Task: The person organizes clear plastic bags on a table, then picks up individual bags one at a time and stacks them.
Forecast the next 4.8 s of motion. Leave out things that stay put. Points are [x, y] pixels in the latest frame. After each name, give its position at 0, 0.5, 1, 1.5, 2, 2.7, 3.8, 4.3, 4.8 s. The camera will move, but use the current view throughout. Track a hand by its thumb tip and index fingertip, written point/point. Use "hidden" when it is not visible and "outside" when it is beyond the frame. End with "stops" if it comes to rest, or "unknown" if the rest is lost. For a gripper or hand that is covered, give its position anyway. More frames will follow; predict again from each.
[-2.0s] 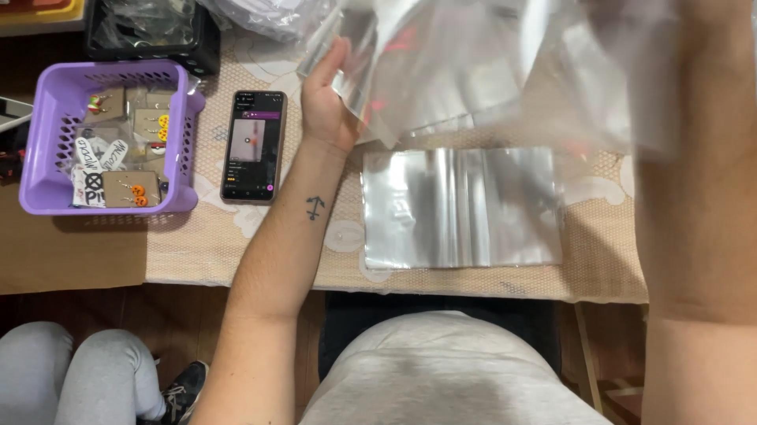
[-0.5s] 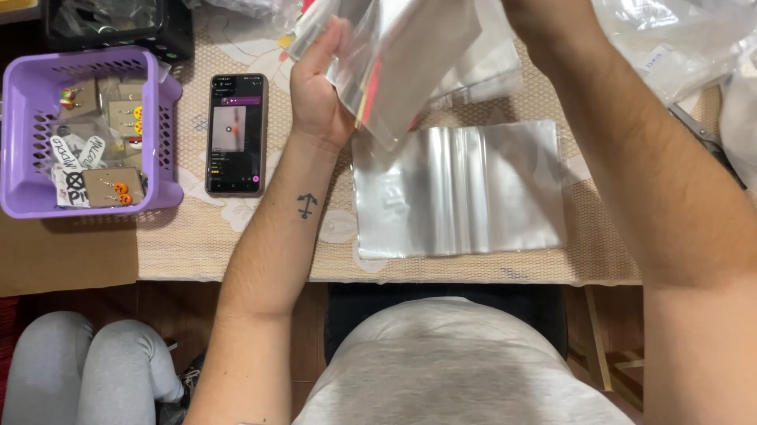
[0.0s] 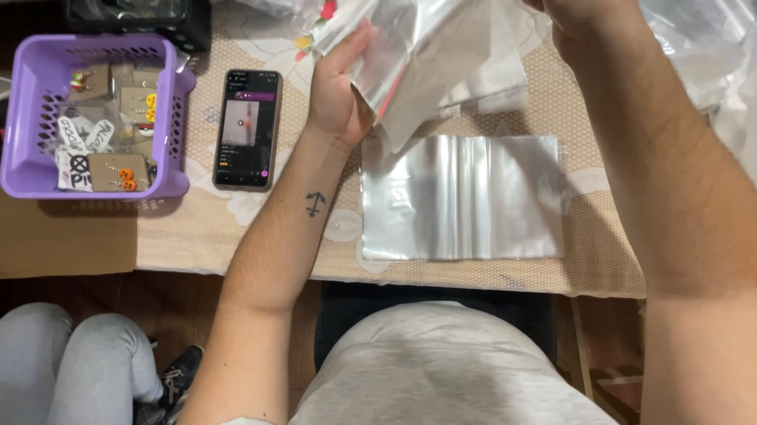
bunch of clear plastic bags: [414, 59] [435, 68] [282, 38] [277, 72] [414, 84] [261, 121] [409, 94] [285, 128] [277, 126]
clear plastic bag: hidden hidden [484, 183] [460, 189] hidden hidden hidden hidden hidden
clear plastic bag: hidden hidden hidden hidden [436, 93] [462, 181] hidden hidden hidden
clear plastic bag: hidden hidden hidden hidden hidden hidden [429, 107] [465, 176] [461, 188]
left hand: [367, 23]/[391, 16] [380, 49]/[398, 30] [194, 8]/outside [208, 42]/[215, 45] [365, 67]/[380, 49] [195, 111]/[216, 67] [360, 88]/[371, 76] [224, 120]/[246, 79] [217, 126]/[235, 85]

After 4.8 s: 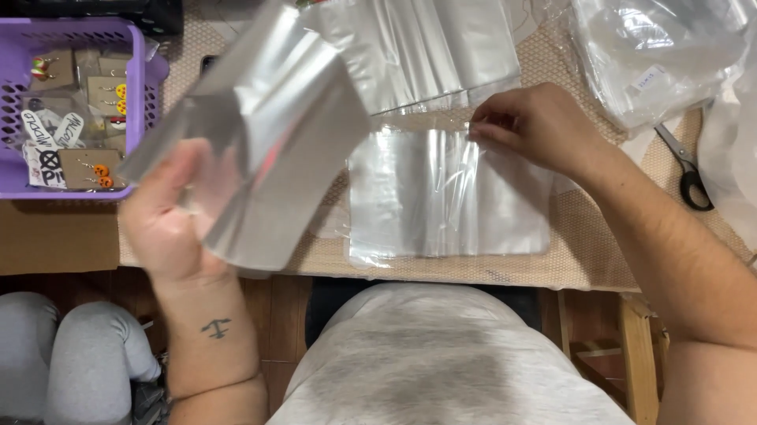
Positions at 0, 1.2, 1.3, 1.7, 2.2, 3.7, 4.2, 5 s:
bunch of clear plastic bags: [254, 142] [231, 149] [196, 145] [245, 140] [356, 138] [301, 148] [349, 141] [299, 158]
clear plastic bag: hidden hidden hidden hidden [378, 145] [449, 188] hidden hidden
clear plastic bag: hidden hidden hidden hidden hidden hidden [378, 147] [432, 158]
left hand: [189, 147]/[207, 99] [156, 156]/[177, 115] [116, 161]/[129, 129] [161, 151]/[178, 123] [303, 138]/[316, 127] [229, 150]/[247, 129] [304, 144]/[312, 124] [219, 159]/[244, 147]
right hand: [471, 131]/[471, 123] [496, 118]/[489, 117] [491, 133]/[483, 132] [477, 130]/[475, 119] [444, 107]/[459, 84] [463, 125]/[467, 93] [446, 95]/[448, 81] [513, 80]/[506, 73]

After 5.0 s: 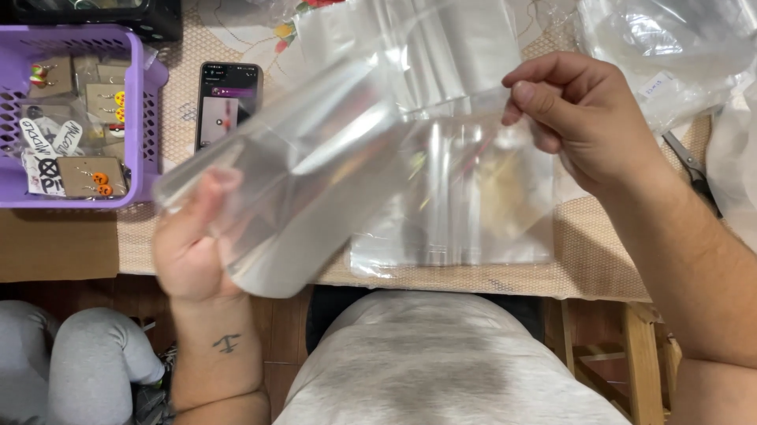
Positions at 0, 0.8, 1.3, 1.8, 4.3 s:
bunch of clear plastic bags: [296, 177] [319, 158] [424, 111] [449, 62] [354, 56]
clear plastic bag: [432, 171] [450, 195] hidden hidden hidden
clear plastic bag: hidden hidden [451, 112] [576, 181] hidden
left hand: [213, 179]/[238, 168] [259, 156]/[292, 122] [381, 96]/[404, 76] [400, 18]/[434, 24] outside
right hand: [515, 92]/[508, 85] [472, 140]/[479, 107] [534, 45]/[550, 36] outside/[738, 179] [480, 159]/[479, 142]

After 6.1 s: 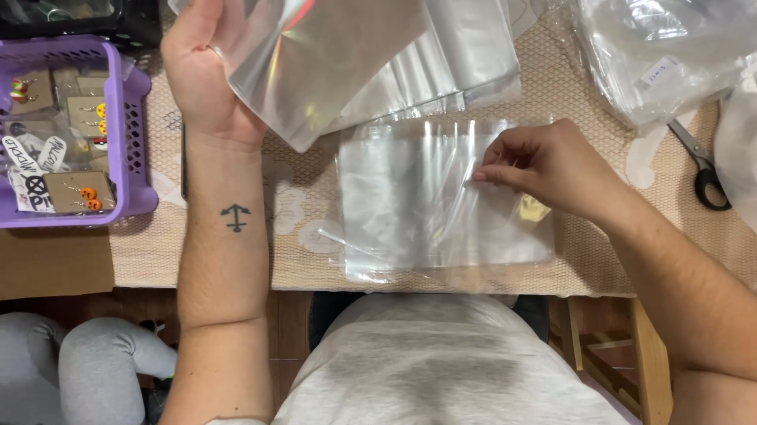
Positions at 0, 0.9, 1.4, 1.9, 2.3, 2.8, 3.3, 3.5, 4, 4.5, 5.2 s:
bunch of clear plastic bags: [325, 59] [340, 73] [347, 81] [351, 71] [349, 42] [344, 29] [368, 35] [404, 40] [390, 56] [277, 24] [404, 62]
clear plastic bag: hidden hidden hidden hidden hidden hidden hidden hidden [419, 56] [445, 195] hidden
left hand: outside outside [268, 7]/[289, 0] [261, 1]/outside outside outside outside [326, 17]/[364, 4] [320, 21]/[368, 19] outside [336, 29]/[380, 17]
right hand: [477, 181]/[479, 176] [432, 261]/[431, 190] [460, 282]/[443, 215] [445, 189]/[449, 107] [437, 159]/[437, 105] [440, 173]/[434, 129] [429, 257]/[411, 208] [481, 77]/outside outside [481, 153]/[469, 146] [467, 1]/outside

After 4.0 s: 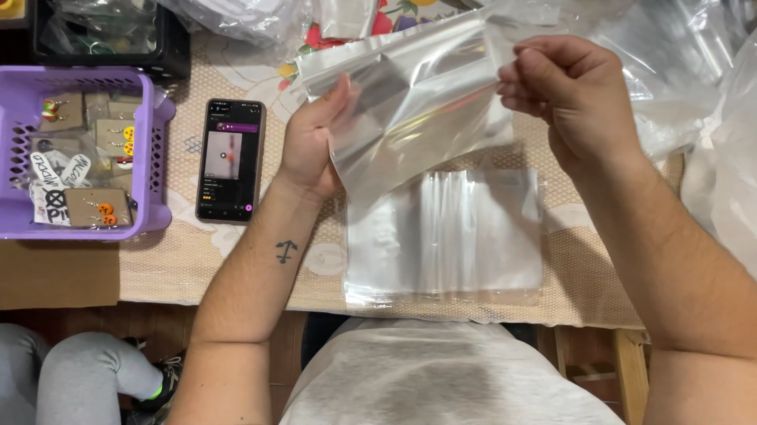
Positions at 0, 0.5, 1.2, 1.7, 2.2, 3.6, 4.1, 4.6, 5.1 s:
bunch of clear plastic bags: [402, 106] [306, 76] [414, 113] [415, 101] [331, 91] [396, 97] [322, 85] [348, 93] [393, 101]
clear plastic bag: [426, 106] [443, 228] hidden hidden hidden hidden hidden hidden hidden
clear plastic bag: hidden hidden [425, 113] [445, 106] [426, 126] hidden hidden hidden hidden
clear plastic bag: hidden hidden hidden hidden hidden [418, 102] [443, 198] [441, 221] hidden
left hand: [344, 75]/[384, 74] [203, 26]/[227, 25] [358, 83]/[395, 74] [361, 85]/[393, 77] [266, 38]/[290, 35] [337, 68]/[374, 65] [235, 32]/[268, 9] [269, 41]/[298, 30] [333, 68]/[368, 63]
right hand: [519, 58]/[516, 50] [478, 192]/[467, 185] [470, 66]/[492, 43] [527, 24]/[529, 35] [518, 115]/[514, 125] [491, 23]/[499, 43] [480, 153]/[467, 157] [457, 173]/[455, 158] [456, 45]/[479, 25]

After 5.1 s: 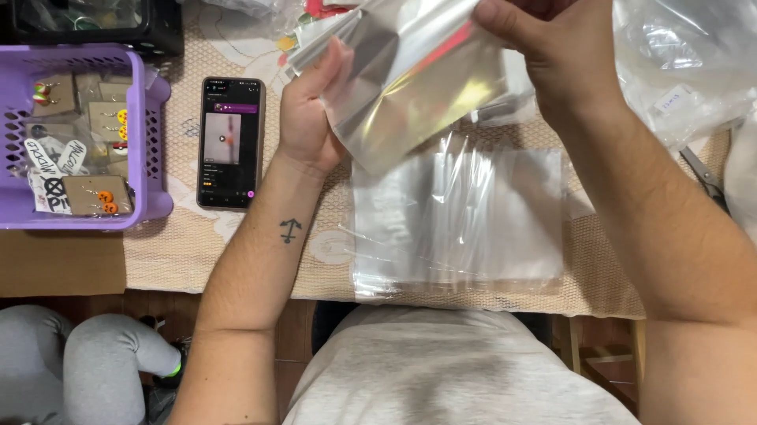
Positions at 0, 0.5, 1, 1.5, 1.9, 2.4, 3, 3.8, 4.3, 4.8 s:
bunch of clear plastic bags: [402, 77] [385, 85] [318, 66] [383, 83] [405, 88] [392, 81] [354, 73] [368, 77] [389, 83] [389, 80]
clear plastic bag: [420, 83] [432, 85] [452, 200] [456, 206] hidden hidden hidden hidden hidden hidden
clear plastic bag: hidden hidden hidden hidden [422, 87] [456, 81] [470, 208] [458, 209] hidden hidden
clear plastic bag: hidden hidden hidden hidden hidden hidden hidden hidden [406, 88] [447, 81]
left hand: [334, 40]/[374, 33] [322, 35]/[336, 45] [214, 6]/outside [307, 30]/[345, 22] [342, 43]/[379, 38] [322, 34]/[354, 24] [272, 12]/outside [293, 21]/[339, 9] [321, 33]/[367, 27] [306, 26]/[356, 19]
right hand: [474, 9]/outside [541, 0]/[533, 18] [497, 153]/[485, 152] [469, 85]/[504, 31] [494, 10]/outside outside [492, 171]/[474, 166] [482, 145]/[493, 103] [468, 14]/[496, 2] [538, 3]/[570, 39]

